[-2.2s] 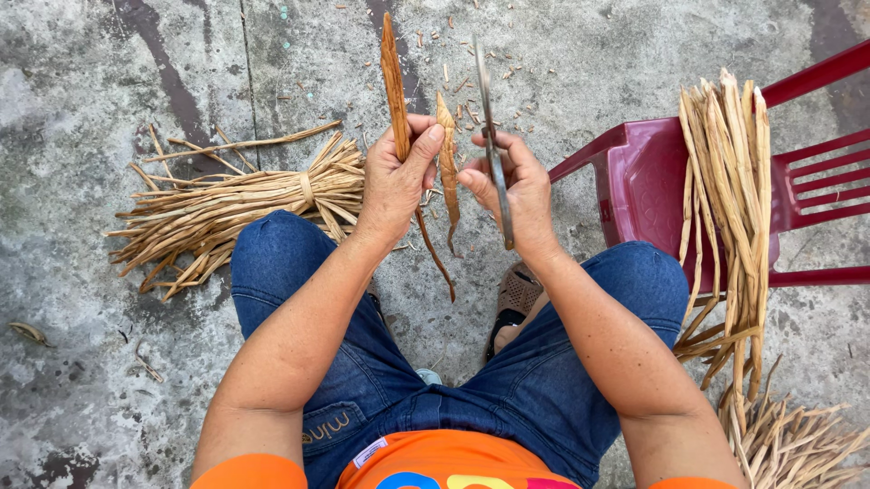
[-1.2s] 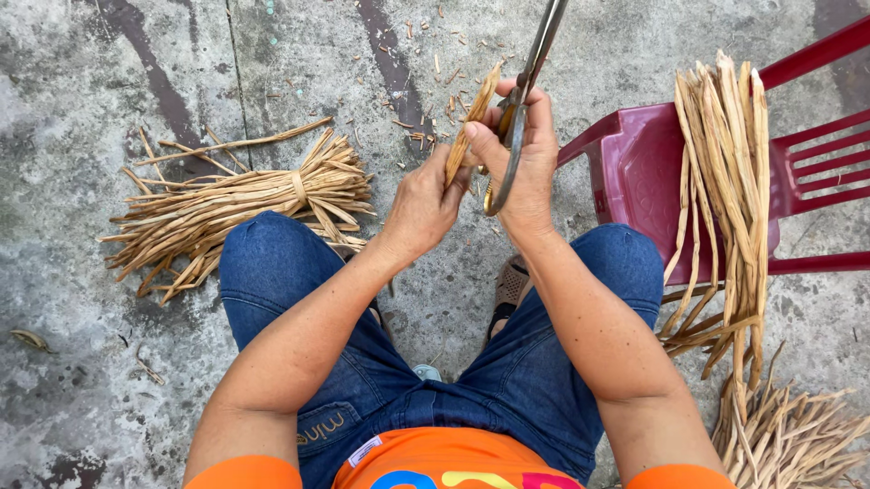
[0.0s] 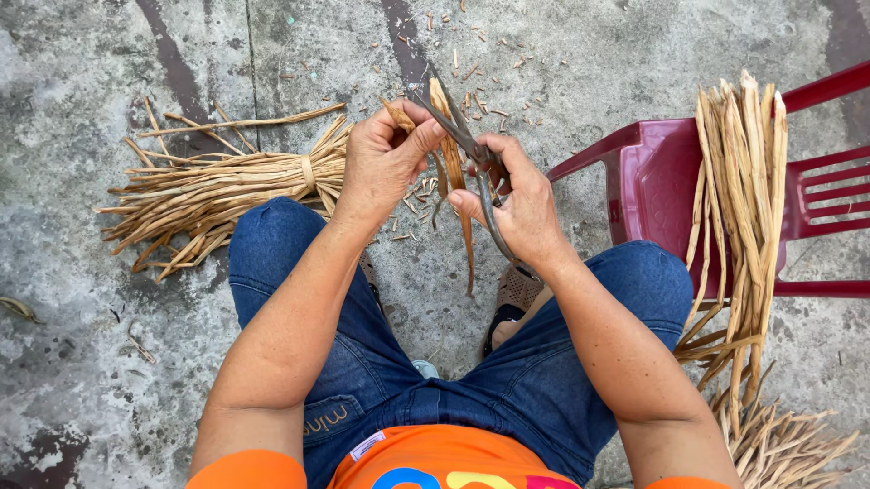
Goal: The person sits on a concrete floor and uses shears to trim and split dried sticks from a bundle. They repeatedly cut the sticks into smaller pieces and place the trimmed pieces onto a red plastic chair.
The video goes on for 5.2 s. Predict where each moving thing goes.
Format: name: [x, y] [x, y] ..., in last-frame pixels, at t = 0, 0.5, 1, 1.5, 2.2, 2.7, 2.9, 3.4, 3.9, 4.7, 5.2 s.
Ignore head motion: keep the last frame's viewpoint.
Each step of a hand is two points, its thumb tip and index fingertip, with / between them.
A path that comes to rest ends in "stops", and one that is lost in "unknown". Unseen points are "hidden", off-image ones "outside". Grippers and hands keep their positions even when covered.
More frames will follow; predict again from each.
metal shears: [472, 152] [472, 150] [484, 145] [480, 155] [472, 154] [472, 146] [472, 145] [471, 147] [451, 149] outside outside
pale dried stick: [411, 132] [412, 133] [413, 130] [407, 131] [414, 140] [418, 142] [419, 142] [410, 132] [406, 134] [709, 164] hidden
brown dried stick: [457, 177] [460, 180] [456, 175] [450, 176] [450, 189] [452, 196] [453, 196] [441, 192] [444, 182] [696, 137] hidden
left hand: [441, 125]/[436, 129] [443, 129]/[438, 133] [445, 124]/[443, 130] [437, 119]/[436, 125] [445, 138]/[445, 138] [452, 145]/[449, 145] [452, 145]/[449, 147] [439, 126]/[438, 131] [432, 121]/[430, 128] [434, 103]/[433, 85] [444, 116]/[446, 101]
right hand: [448, 199]/[480, 143] [445, 194]/[475, 144] [452, 184]/[466, 137] [455, 194]/[476, 142] [452, 200]/[471, 151] [449, 198]/[483, 145] [452, 194]/[479, 145] [452, 193]/[457, 155] [431, 191]/[444, 143] outside outside

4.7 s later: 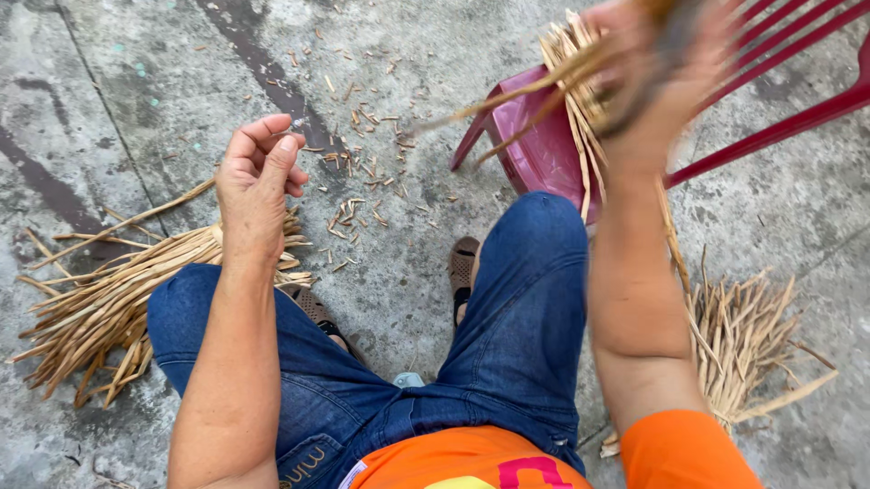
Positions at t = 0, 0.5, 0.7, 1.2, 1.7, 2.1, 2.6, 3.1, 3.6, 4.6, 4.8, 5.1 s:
metal shears: [666, 48] [746, 27] [625, 56] [472, 66] [410, 196] [405, 221] [404, 218] [398, 177] [382, 147] [358, 102] [370, 97] [372, 106]
wide pale dried stick: hidden hidden hidden hidden hidden hidden hidden hidden [192, 245] [336, 183] [355, 184] [354, 181]
long brown dried stick: hidden hidden hidden hidden hidden hidden hidden hidden [185, 253] [333, 214] [348, 216] [317, 166]
left hand: [290, 140]/[285, 124] [306, 149]/[303, 134] [300, 152]/[299, 140] [121, 142]/[116, 131] [212, 265]/[212, 270] [286, 302]/[268, 290] [281, 309]/[270, 304] [254, 305]/[241, 306] [206, 225]/[201, 217] [328, 160]/[338, 145] [350, 168]/[357, 157] [343, 170]/[339, 164]
right hand: [705, 15]/outside [722, 26]/outside [622, 76]/[637, 48] [474, 114]/[489, 70] [432, 217]/[423, 184] [430, 238]/[418, 206] [428, 236]/[414, 205] [420, 197]/[410, 169] [383, 165]/[369, 133] [348, 132]/[351, 96] [357, 136]/[360, 94] [356, 144]/[357, 102]

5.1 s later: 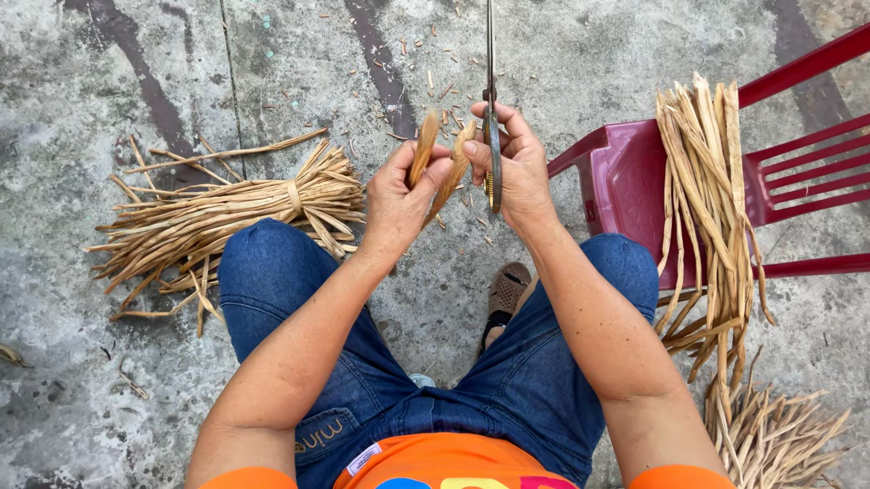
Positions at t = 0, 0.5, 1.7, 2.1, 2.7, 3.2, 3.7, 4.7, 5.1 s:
metal shears: [491, 115] [490, 126] [449, 169] [446, 169] [451, 165] [452, 162] [444, 164] [453, 167] [468, 159]
wide pale dried stick: [450, 179] [443, 198] [432, 190] [430, 190] [429, 185] [426, 171] [431, 203] stops
long brown dried stick: [421, 156] [404, 213] [404, 211] [403, 211] [404, 210] [385, 179] [384, 179] [387, 181] [395, 185]
left hand: [444, 167]/[441, 160] [434, 158]/[432, 152] [415, 147]/[421, 145] [414, 144]/[421, 145] [412, 144]/[414, 136] [420, 151]/[419, 136] [420, 152]/[419, 141] [422, 155]/[426, 146] [425, 154]/[427, 143]
right hand: [465, 146]/[477, 108] [466, 153]/[474, 118] [422, 217]/[454, 157] [424, 214]/[449, 160] [428, 209]/[450, 160] [424, 211]/[453, 153] [419, 217]/[451, 153] [425, 216]/[452, 156] [439, 198]/[457, 153]

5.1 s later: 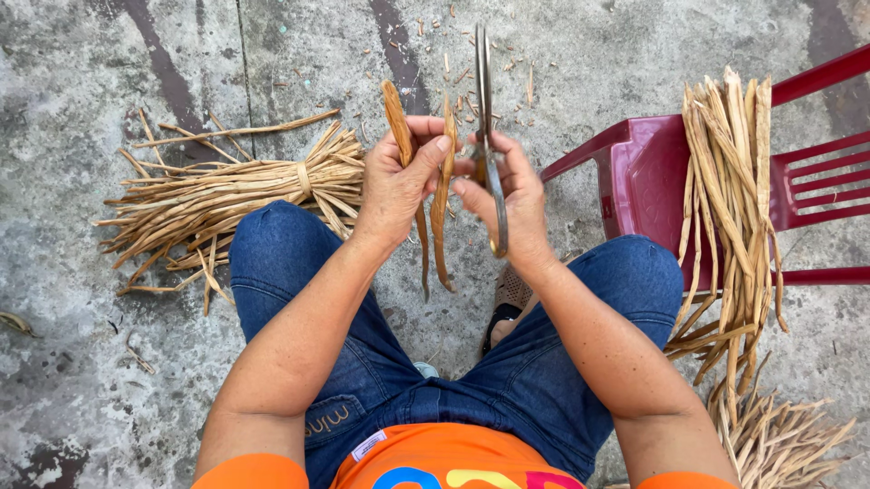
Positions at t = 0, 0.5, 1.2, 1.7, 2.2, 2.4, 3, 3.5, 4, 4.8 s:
metal shears: [487, 147] [481, 128] [514, 118] [505, 130] [461, 149] [457, 149] [459, 156] [463, 153] [463, 152] [473, 154]
wide pale dried stick: [440, 193] [445, 244] [429, 175] [424, 187] [414, 193] [414, 193] [415, 197] [413, 197] [412, 198] [399, 177]
long brown dried stick: [411, 170] [465, 149] [469, 218] [455, 197] [445, 189] [444, 189] [446, 190] [443, 183] [444, 181] [431, 161]
left hand: [444, 140]/[445, 127] [472, 172]/[474, 149] [447, 138]/[455, 134] [455, 144]/[454, 143] [419, 121]/[416, 114] [418, 124]/[416, 118] [418, 123]/[420, 124] [427, 130]/[427, 130] [425, 129]/[423, 131] [407, 121]/[414, 121]
right hand: [455, 186]/[475, 140] [453, 164]/[490, 116] [479, 147]/[488, 114] [477, 150]/[484, 121] [435, 200]/[473, 137] [431, 198]/[470, 135] [433, 201]/[469, 145] [437, 195]/[470, 145] [434, 198]/[474, 140] [448, 180]/[466, 135]

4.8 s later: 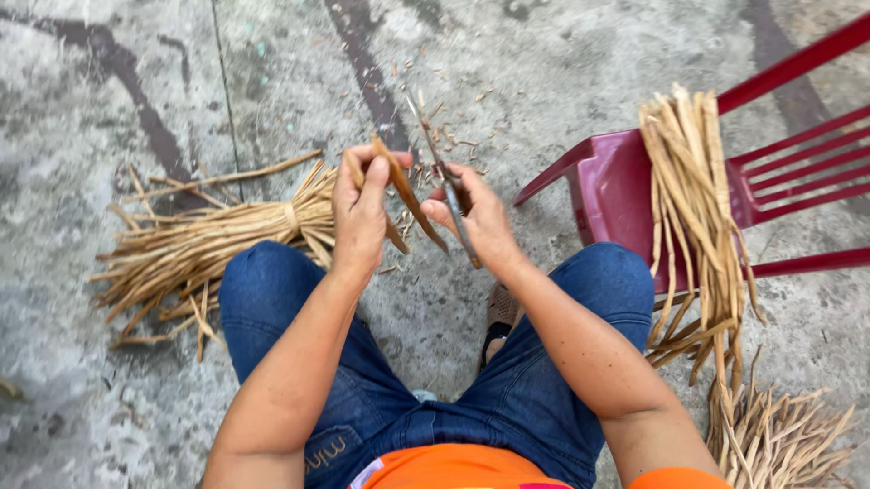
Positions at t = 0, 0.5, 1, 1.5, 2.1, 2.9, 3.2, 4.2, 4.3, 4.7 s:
metal shears: [446, 183] [399, 201] outside [816, 162] [765, 140] [463, 138] [463, 137] [486, 185] [481, 189] [466, 197]
wide pale dried stick: [378, 211] [355, 191] [734, 140] hidden hidden hidden hidden hidden hidden hidden
long brown dried stick: [406, 193] [369, 196] [753, 135] hidden hidden hidden hidden hidden hidden hidden
left hand: [380, 159]/[388, 158] [336, 143]/[350, 135] [330, 135]/[347, 122] [353, 143]/[369, 139] [430, 187]/[431, 200] unknown
right hand: [424, 209]/[439, 166] [396, 233]/[405, 189] outside unknown

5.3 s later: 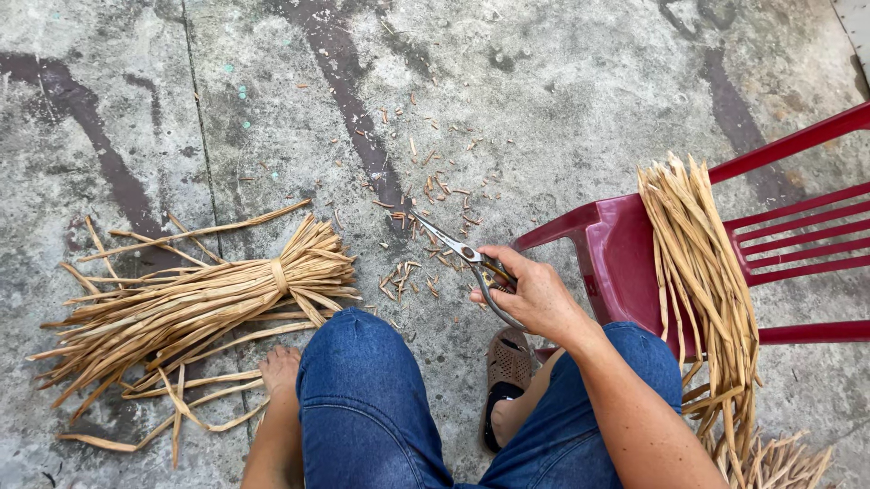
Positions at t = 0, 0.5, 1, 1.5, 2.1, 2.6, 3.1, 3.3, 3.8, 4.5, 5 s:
metal shears: [469, 255] [457, 232] [446, 200] [475, 178] [525, 171] [465, 218] [498, 173] [496, 175] [500, 179] [484, 204] [510, 193]
small bunch of dried sticks: [224, 383] [210, 387] [240, 264] [414, 246] [465, 280] [440, 295] [447, 278] [442, 275] [434, 279] [417, 263] [439, 284]
left hand: [296, 347]/[291, 337] [297, 326]/[281, 332] [260, 229]/[270, 220] [429, 212]/[430, 217] [468, 248]/[477, 233] [436, 201]/[434, 161] [480, 250]/[478, 223] [464, 239]/[475, 238] [461, 245]/[455, 240] [425, 213]/[433, 219] [464, 247]/[460, 248]
right hand: [471, 295]/[482, 252] [456, 271]/[465, 229] [443, 234]/[453, 200] [452, 202]/[465, 165] [492, 193]/[517, 152] [443, 237]/[453, 183] [468, 208]/[483, 164] [474, 209]/[487, 165] [473, 209]/[490, 168] [457, 225]/[474, 185] [473, 214]/[492, 184]

